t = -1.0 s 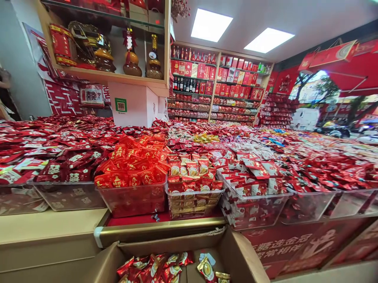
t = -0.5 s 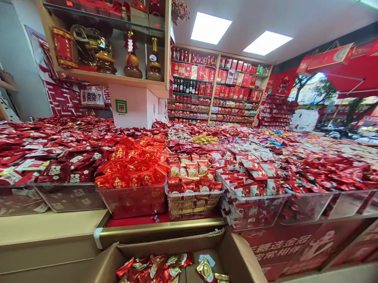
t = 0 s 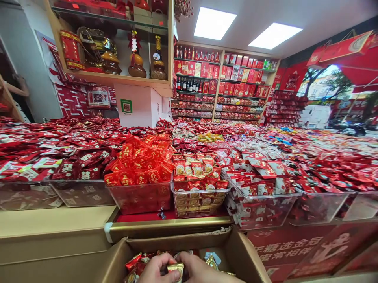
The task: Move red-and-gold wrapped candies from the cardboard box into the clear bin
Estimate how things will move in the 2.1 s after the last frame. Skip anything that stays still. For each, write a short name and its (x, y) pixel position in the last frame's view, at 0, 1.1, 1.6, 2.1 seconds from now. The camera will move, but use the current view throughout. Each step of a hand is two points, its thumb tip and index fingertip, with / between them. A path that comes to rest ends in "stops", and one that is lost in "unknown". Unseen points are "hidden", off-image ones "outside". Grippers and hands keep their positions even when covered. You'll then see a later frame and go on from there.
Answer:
red-and-gold wrapped candies: (175, 272) (175, 272) (175, 272) (176, 264)
left hand: (181, 274)/(176, 272) (180, 272)/(175, 268) (179, 272)/(173, 266) (179, 263)/(174, 252)

